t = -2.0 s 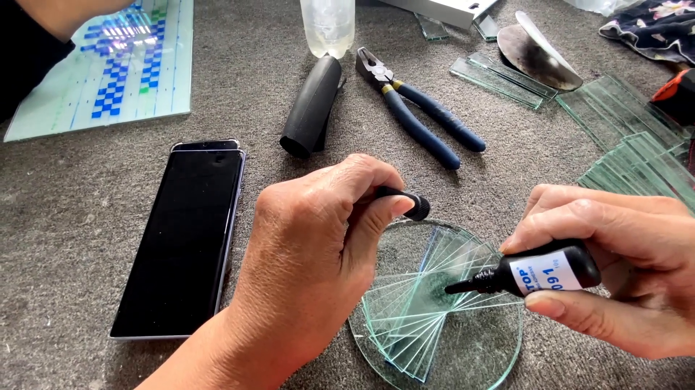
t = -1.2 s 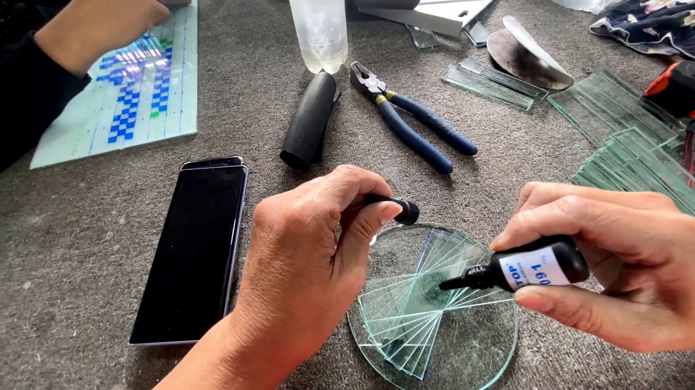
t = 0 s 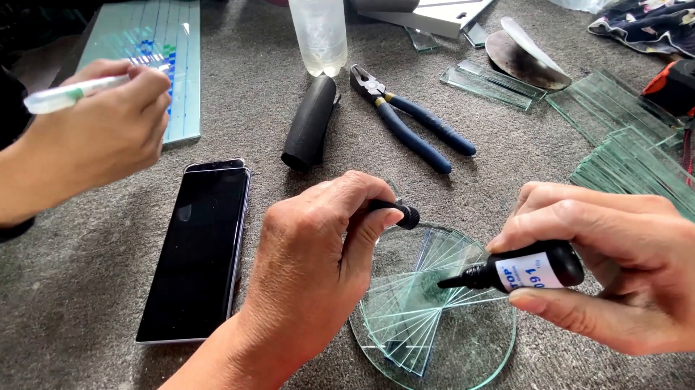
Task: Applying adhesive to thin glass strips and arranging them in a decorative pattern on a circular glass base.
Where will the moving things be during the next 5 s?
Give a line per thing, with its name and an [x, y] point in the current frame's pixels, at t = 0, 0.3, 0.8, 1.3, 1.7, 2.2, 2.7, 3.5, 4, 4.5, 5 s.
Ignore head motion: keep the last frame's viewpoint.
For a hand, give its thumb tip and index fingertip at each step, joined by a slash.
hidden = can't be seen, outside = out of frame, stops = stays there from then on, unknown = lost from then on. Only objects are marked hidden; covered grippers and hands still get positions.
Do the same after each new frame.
small black adhesive bottle with white label: [526, 270] [519, 272] [519, 273] [528, 268] [527, 270] [532, 258] [525, 205] [518, 209] [512, 218] [530, 216] [521, 238]
black tapered bottle cap: [397, 214] [398, 215] [402, 217] [410, 226] [409, 222] [417, 230] [398, 198] [465, 213] [509, 219] [488, 183] [496, 199]
left hand: [398, 209]/[388, 209] [399, 209]/[387, 211] [403, 211]/[389, 215] [416, 212]/[389, 227] [411, 209]/[393, 223] [418, 218]/[400, 222] [386, 197]/[391, 195] [461, 214]/[432, 226] [526, 202]/[548, 180] [566, 212]/[444, 245] [599, 237]/[468, 238]
right hand: [515, 303]/[497, 250] [509, 305]/[494, 251] [511, 307]/[494, 254] [518, 301]/[502, 248] [519, 301]/[499, 253] [522, 282]/[502, 255] [517, 225]/[511, 195] [489, 238]/[497, 191] [490, 251]/[488, 198] [502, 243]/[509, 195] [494, 265]/[494, 212]

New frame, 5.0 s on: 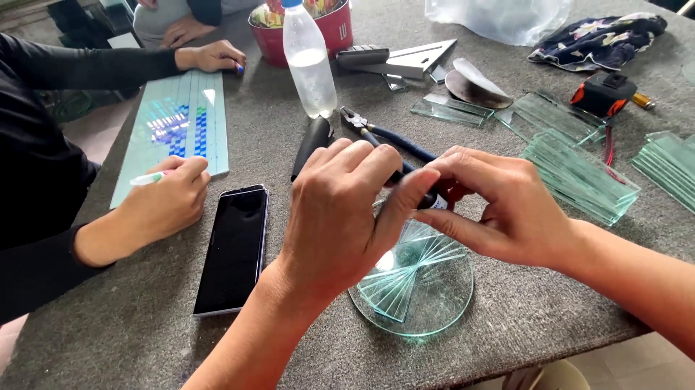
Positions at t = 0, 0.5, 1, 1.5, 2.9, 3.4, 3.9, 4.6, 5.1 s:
small black adhesive bottle with white label: [434, 199] [435, 148] [456, 149] stops
black tapered bottle cap: [406, 173] [437, 114] [462, 119] stops
thin rectangular glass strip: hidden [349, 210] [353, 212] [349, 211] [421, 265] [418, 267] [410, 271] [412, 252] [409, 269]
left hand: [430, 175]/[386, 192] [331, 207]/[325, 183] [327, 232]/[323, 217] [316, 223]/[323, 212] [385, 279]/[392, 236] [365, 284]/[386, 235] [364, 295]/[360, 223] [356, 275]/[362, 248] [361, 276]/[359, 258]
right hand: [421, 219]/[417, 186] [429, 154]/[431, 142] [449, 155]/[457, 147] [445, 172]/[451, 154] [464, 279]/[455, 246] [461, 280]/[450, 239] [468, 311]/[459, 241] unknown

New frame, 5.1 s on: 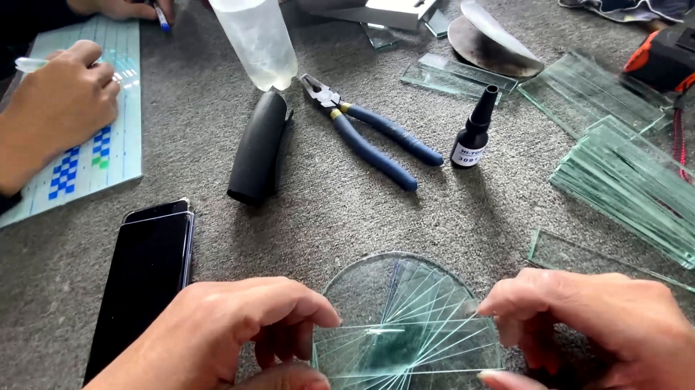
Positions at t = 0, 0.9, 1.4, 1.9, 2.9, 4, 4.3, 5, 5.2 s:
thin rectangular glass strip: [406, 348] [415, 334] [404, 344] [401, 346] [417, 331] [406, 339] [402, 342] [402, 338] [410, 337]
left hand: [333, 381]/[331, 340] [333, 353]/[335, 340] [333, 361]/[332, 343] [327, 360]/[330, 337] [331, 335]/[333, 334] [337, 341]/[334, 344] [333, 345]/[333, 346] [333, 343]/[330, 349] [339, 341]/[336, 343]
right hand: [467, 373]/[480, 318] [495, 364]/[488, 288] [466, 370]/[481, 318] [481, 377]/[503, 335] [500, 303]/[517, 328] [487, 313]/[509, 341] [487, 308]/[506, 338] stops

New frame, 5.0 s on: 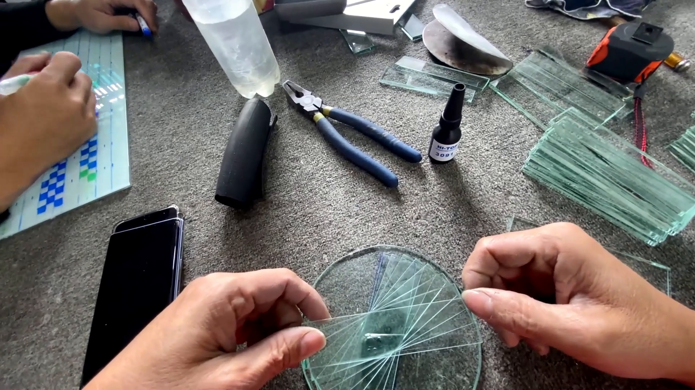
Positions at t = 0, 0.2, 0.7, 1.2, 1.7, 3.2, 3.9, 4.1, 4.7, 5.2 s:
thin rectangular glass strip: [391, 329] [397, 328] [404, 323] [394, 328] [393, 327] [401, 318] [392, 325] stops
left hand: [324, 338]/[323, 344] [330, 335]/[327, 338] [330, 337]/[322, 341] [332, 335]/[327, 342] [327, 335]/[324, 333] [328, 327]/[317, 338] [284, 230]/[294, 259] [287, 234]/[293, 259] [300, 248]/[294, 275] [287, 263]/[298, 253]
right hand: [465, 300]/[485, 324] [469, 297]/[488, 321] [481, 283]/[495, 309] [471, 292]/[485, 318] [467, 293]/[482, 319] [480, 276]/[487, 301] [470, 260]/[487, 286] [484, 266]/[493, 285] [491, 232]/[497, 270] [485, 245]/[488, 266]

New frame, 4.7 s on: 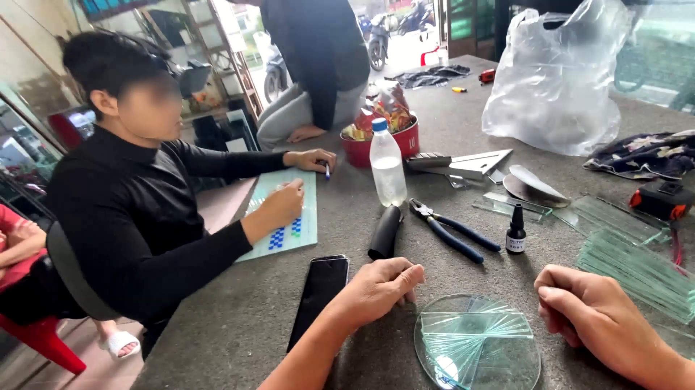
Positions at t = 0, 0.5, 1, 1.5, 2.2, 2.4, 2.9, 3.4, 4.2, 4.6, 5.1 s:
thin rectangular glass strip: [475, 324] [475, 324] [475, 324] [475, 324] [475, 324] [475, 327] [483, 341] [479, 341] [479, 340] [487, 346] [490, 346]
left hand: [422, 275]/[414, 295] [412, 285]/[416, 285] [401, 288]/[418, 282] [419, 294]/[423, 298] [436, 303]/[435, 301] [442, 313]/[432, 315] [439, 307]/[436, 315] [439, 312]/[434, 319] [445, 319]/[440, 326] stops
right hand: [544, 292]/[552, 320] [548, 313]/[554, 332] [542, 325]/[536, 326] [548, 325]/[531, 317] [525, 303]/[524, 304] [522, 309]/[548, 323] [528, 340]/[565, 356] [529, 341]/[566, 356] [527, 339]/[564, 351] [539, 346]/[580, 360] [541, 347]/[582, 360]

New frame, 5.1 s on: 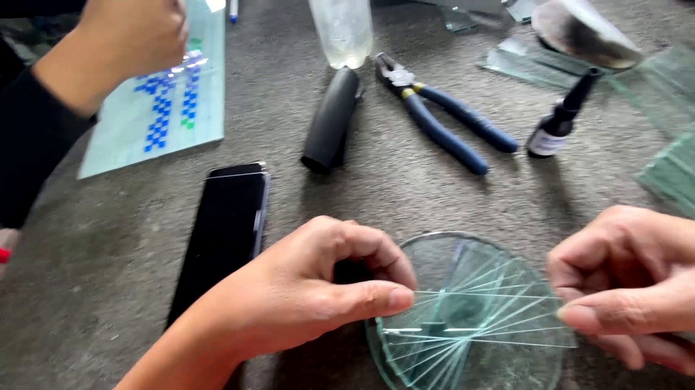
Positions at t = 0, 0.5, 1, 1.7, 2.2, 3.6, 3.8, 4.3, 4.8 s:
left hand: [412, 300]/[409, 305] [415, 303]/[411, 309] [418, 300]/[412, 308] [410, 300]/[408, 304] [414, 299]/[410, 309] [416, 299]/[411, 306] [412, 300]/[409, 304] [413, 301]/[408, 308] [401, 281]/[408, 275]
right hand: [556, 320]/[610, 336] [550, 327]/[604, 341] [554, 324]/[607, 335] [553, 319]/[601, 329] [550, 322]/[605, 336] [549, 322]/[604, 336] [548, 318]/[610, 340] [549, 321]/[604, 336] [563, 284]/[606, 308]

